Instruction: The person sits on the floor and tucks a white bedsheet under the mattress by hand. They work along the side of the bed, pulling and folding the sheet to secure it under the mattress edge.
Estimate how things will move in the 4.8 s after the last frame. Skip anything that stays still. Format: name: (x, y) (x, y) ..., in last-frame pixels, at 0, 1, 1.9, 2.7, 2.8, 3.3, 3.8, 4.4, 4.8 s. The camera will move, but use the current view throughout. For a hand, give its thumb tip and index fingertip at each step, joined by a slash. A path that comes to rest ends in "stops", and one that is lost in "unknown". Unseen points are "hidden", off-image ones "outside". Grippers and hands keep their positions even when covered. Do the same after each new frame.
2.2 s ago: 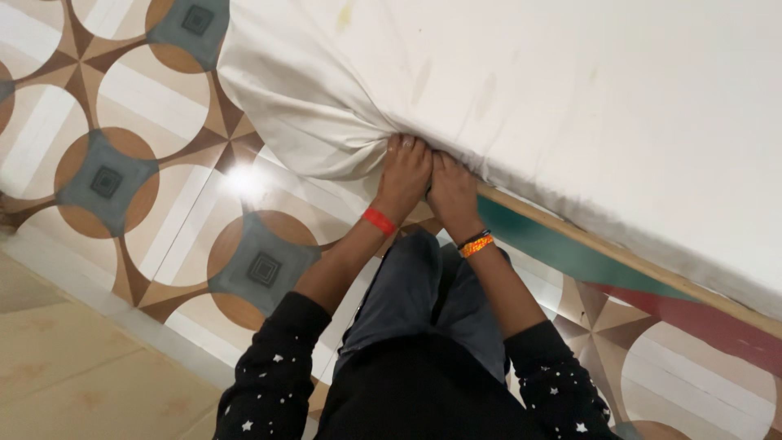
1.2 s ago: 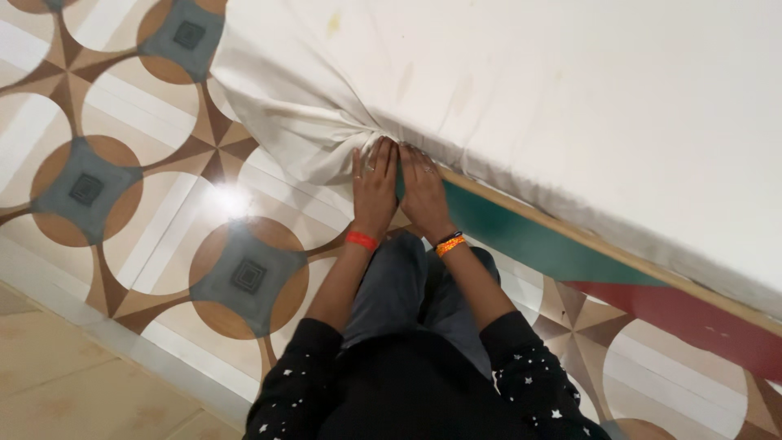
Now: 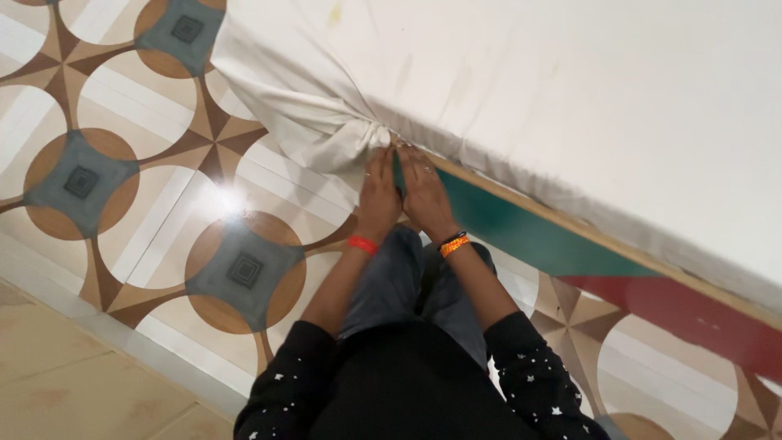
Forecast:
white bedsheet: (544, 104) (524, 88) (535, 77) (550, 84) (546, 92) (539, 74) (517, 54) (494, 62) (523, 76)
left hand: (392, 184)/(391, 147) (374, 146)/(373, 119) (389, 143)/(387, 138) (396, 144)/(392, 126) (396, 155)/(389, 131) (372, 169)/(348, 136) (338, 136)/(339, 110) (349, 128)/(348, 119) (350, 148)/(346, 115)
right hand: (409, 185)/(401, 147) (375, 157)/(381, 121) (395, 160)/(395, 131) (415, 187)/(406, 147) (421, 202)/(411, 172) (381, 186)/(372, 151) (356, 158)/(351, 118) (352, 150)/(353, 124) (359, 164)/(353, 126)

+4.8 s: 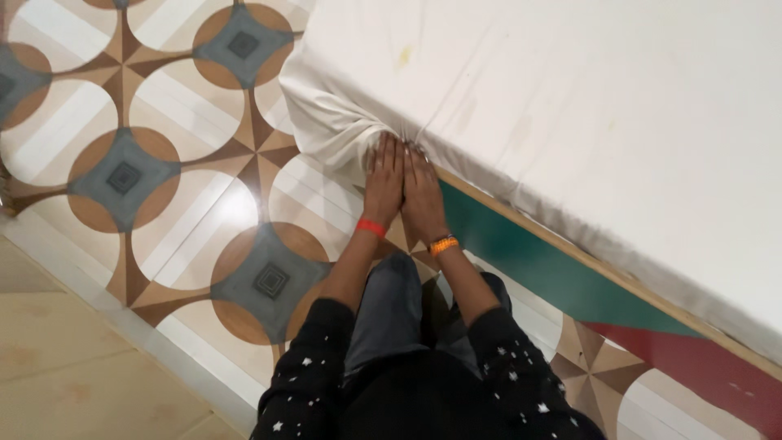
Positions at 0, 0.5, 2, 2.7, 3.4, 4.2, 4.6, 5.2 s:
white bedsheet: (580, 122) (579, 117) (580, 130) (570, 137) (586, 117) (557, 110) (556, 110) (561, 101)
left hand: (398, 171)/(399, 139) (410, 162)/(413, 146) (424, 173)/(431, 162) (428, 169)/(433, 152) (413, 126)/(416, 111) (367, 100)/(362, 81) (355, 87)/(348, 87) (318, 48)/(307, 44)
right hand: (406, 188)/(408, 151) (412, 182)/(417, 148) (439, 185)/(440, 156) (439, 181)/(440, 154) (451, 147)/(454, 136) (434, 137)/(443, 117) (432, 136)/(432, 131) (419, 130)/(425, 111)

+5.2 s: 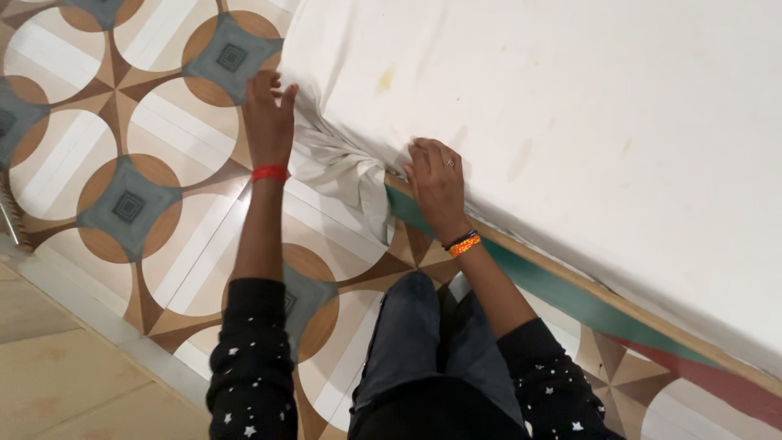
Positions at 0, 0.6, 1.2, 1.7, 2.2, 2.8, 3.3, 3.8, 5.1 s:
white bedsheet: (562, 128) (548, 128) (543, 126) (566, 147) (569, 138) (580, 145) (576, 139) (564, 133) (536, 158)
left hand: (292, 87)/(280, 83) (257, 96)/(249, 92) (285, 68)/(283, 86) (365, 95)/(353, 69) (412, 145)/(413, 111) (392, 187)/(402, 174) (429, 200)/(431, 193) (429, 186)/(426, 187) (406, 229)/(405, 200)
right hand: (407, 168)/(411, 149) (403, 159)/(402, 157) (403, 158)/(403, 155) (424, 184)/(423, 151) (459, 192)/(498, 161) (437, 222)/(441, 192) (432, 217)/(442, 199) (436, 213)/(442, 200) (443, 218)/(440, 201)

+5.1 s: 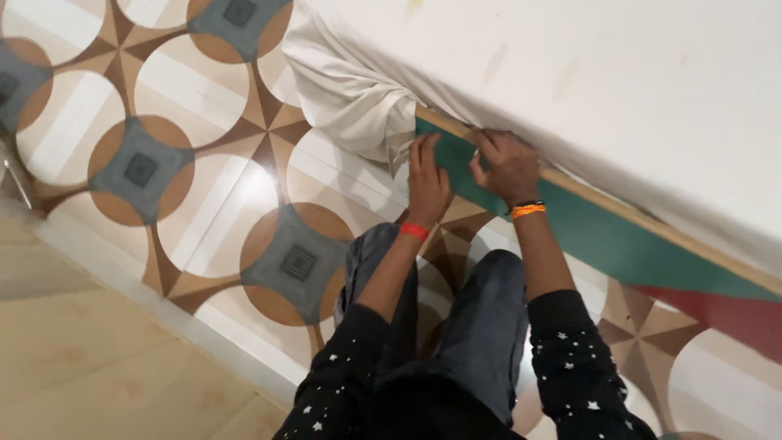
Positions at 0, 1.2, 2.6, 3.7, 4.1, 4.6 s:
white bedsheet: (580, 79) (526, 62) (535, 76) (495, 52) (507, 59) (504, 47)
left hand: (436, 169)/(437, 137) (383, 98)/(391, 84) (392, 133)/(391, 98) (357, 100)/(358, 94) (354, 100)/(357, 75) (345, 108)/(345, 74)
right hand: (477, 155)/(474, 136) (398, 133)/(407, 100) (410, 128)/(404, 102) (358, 115)/(364, 88) (364, 118)/(365, 80) (359, 112)/(354, 65)

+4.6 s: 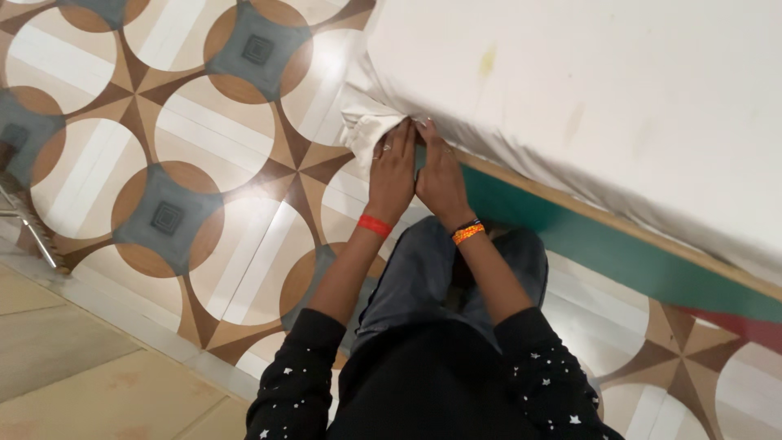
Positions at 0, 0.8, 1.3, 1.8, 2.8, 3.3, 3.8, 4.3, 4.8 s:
white bedsheet: (586, 104) (587, 109) (613, 108) (600, 113) (599, 89) (556, 80) (575, 92) (584, 83) (556, 82)
left hand: (410, 159)/(411, 126) (411, 144)/(411, 123) (481, 174)/(496, 150) (485, 180)/(493, 155) (378, 132)/(385, 106) (386, 129)/(386, 127) (406, 177)/(394, 142) (368, 137)/(375, 115) (376, 126)/(376, 108)
right hand: (429, 165)/(429, 122) (419, 148)/(422, 116) (505, 187)/(504, 158) (492, 177)/(500, 158) (405, 155)/(397, 123) (397, 149)/(393, 128) (414, 160)/(397, 130) (399, 158)/(384, 123) (387, 151)/(380, 113)

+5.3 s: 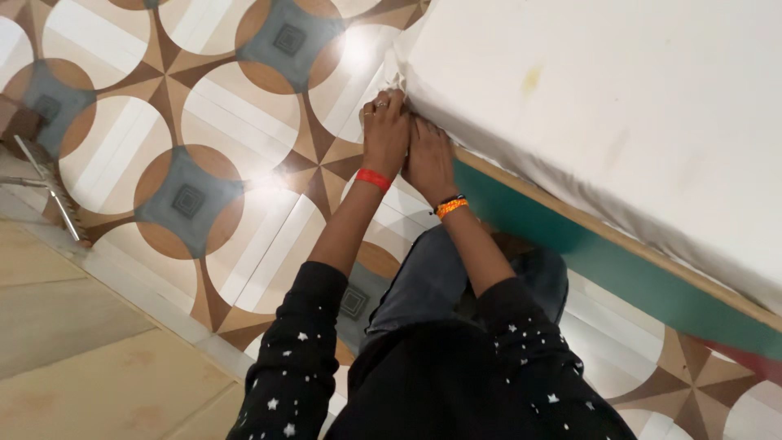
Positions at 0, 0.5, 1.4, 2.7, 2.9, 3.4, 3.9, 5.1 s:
white bedsheet: (611, 110) (625, 117) (654, 155) (687, 163) (696, 152) (776, 161) outside (648, 102)
left hand: (403, 121)/(400, 112) (421, 158)/(433, 140) (462, 170)/(471, 164) (585, 116)/(607, 83) (591, 152)/(606, 113) (574, 154)/(601, 123) stops
right hand: (408, 152)/(410, 116) (437, 170)/(445, 135) (482, 187)/(483, 163) (625, 144)/(646, 112) (595, 170)/(623, 133) (589, 179)/(613, 146) (592, 184)/(606, 154) (649, 200)/(649, 180)

